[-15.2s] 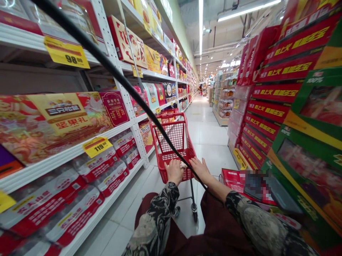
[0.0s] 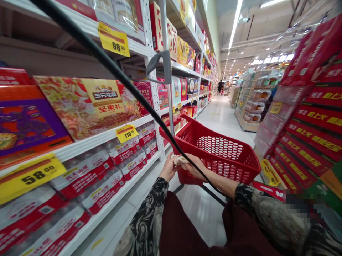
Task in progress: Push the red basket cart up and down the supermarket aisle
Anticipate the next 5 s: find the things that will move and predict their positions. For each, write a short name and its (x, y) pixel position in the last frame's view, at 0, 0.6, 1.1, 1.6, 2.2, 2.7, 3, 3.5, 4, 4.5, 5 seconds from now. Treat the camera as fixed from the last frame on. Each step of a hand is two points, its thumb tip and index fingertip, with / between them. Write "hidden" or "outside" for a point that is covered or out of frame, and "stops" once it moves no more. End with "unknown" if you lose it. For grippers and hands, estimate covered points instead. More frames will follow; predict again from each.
crumpled white wipe: (179, 161) (173, 164) (170, 151) (171, 162) hidden hidden hidden hidden hidden (243, 170) hidden
left hand: (178, 155)/(176, 151) (173, 155)/(174, 155) (168, 147)/(174, 148) (173, 164)/(170, 157) (180, 169)/(178, 157) (192, 171)/(191, 157) (204, 176)/(203, 161) (218, 182)/(218, 166) unknown
right hand: (183, 163)/(178, 156) (175, 167)/(168, 158) (174, 153)/(167, 149) (177, 159)/(171, 159) (186, 161)/(182, 158) (200, 164)/(193, 159) (210, 169)/(203, 163) (224, 177)/(217, 172) (233, 182)/(225, 176) (243, 181)/(236, 175) (241, 179)/(233, 173)

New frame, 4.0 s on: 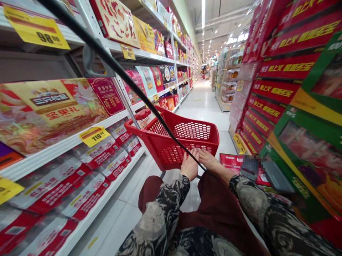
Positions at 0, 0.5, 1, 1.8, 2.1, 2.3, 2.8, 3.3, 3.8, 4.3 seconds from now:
crumpled white wipe: hidden (204, 147) hidden hidden (202, 142) (203, 142) (189, 138) (172, 136) (157, 127) (145, 113)
right hand: (198, 159)/(192, 156) (206, 157)/(200, 153) (204, 156)/(198, 152) (191, 151)/(185, 147) (207, 146)/(203, 138) (208, 144)/(204, 137) (192, 139)/(189, 134) (176, 139)/(172, 132) (158, 129)/(153, 119) (150, 127)/(141, 124)

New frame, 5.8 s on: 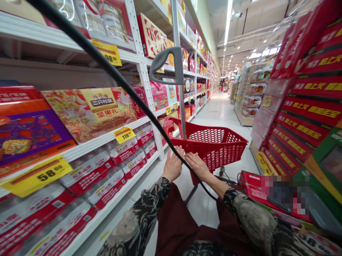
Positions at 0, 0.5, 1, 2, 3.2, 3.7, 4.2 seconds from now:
crumpled white wipe: hidden hidden (182, 145) (199, 146) (205, 104) (208, 142) (213, 146)
left hand: (179, 164)/(183, 150) (178, 161)/(182, 147) (177, 158)/(180, 144) (181, 145)/(180, 141) (198, 149)/(197, 138) (197, 149)/(198, 133) (205, 154)/(204, 142)
right hand: (190, 160)/(184, 156) (189, 159)/(183, 153) (187, 152)/(182, 147) (205, 151)/(199, 140) (209, 112)/(204, 100) (210, 145)/(205, 137) (215, 148)/(209, 141)

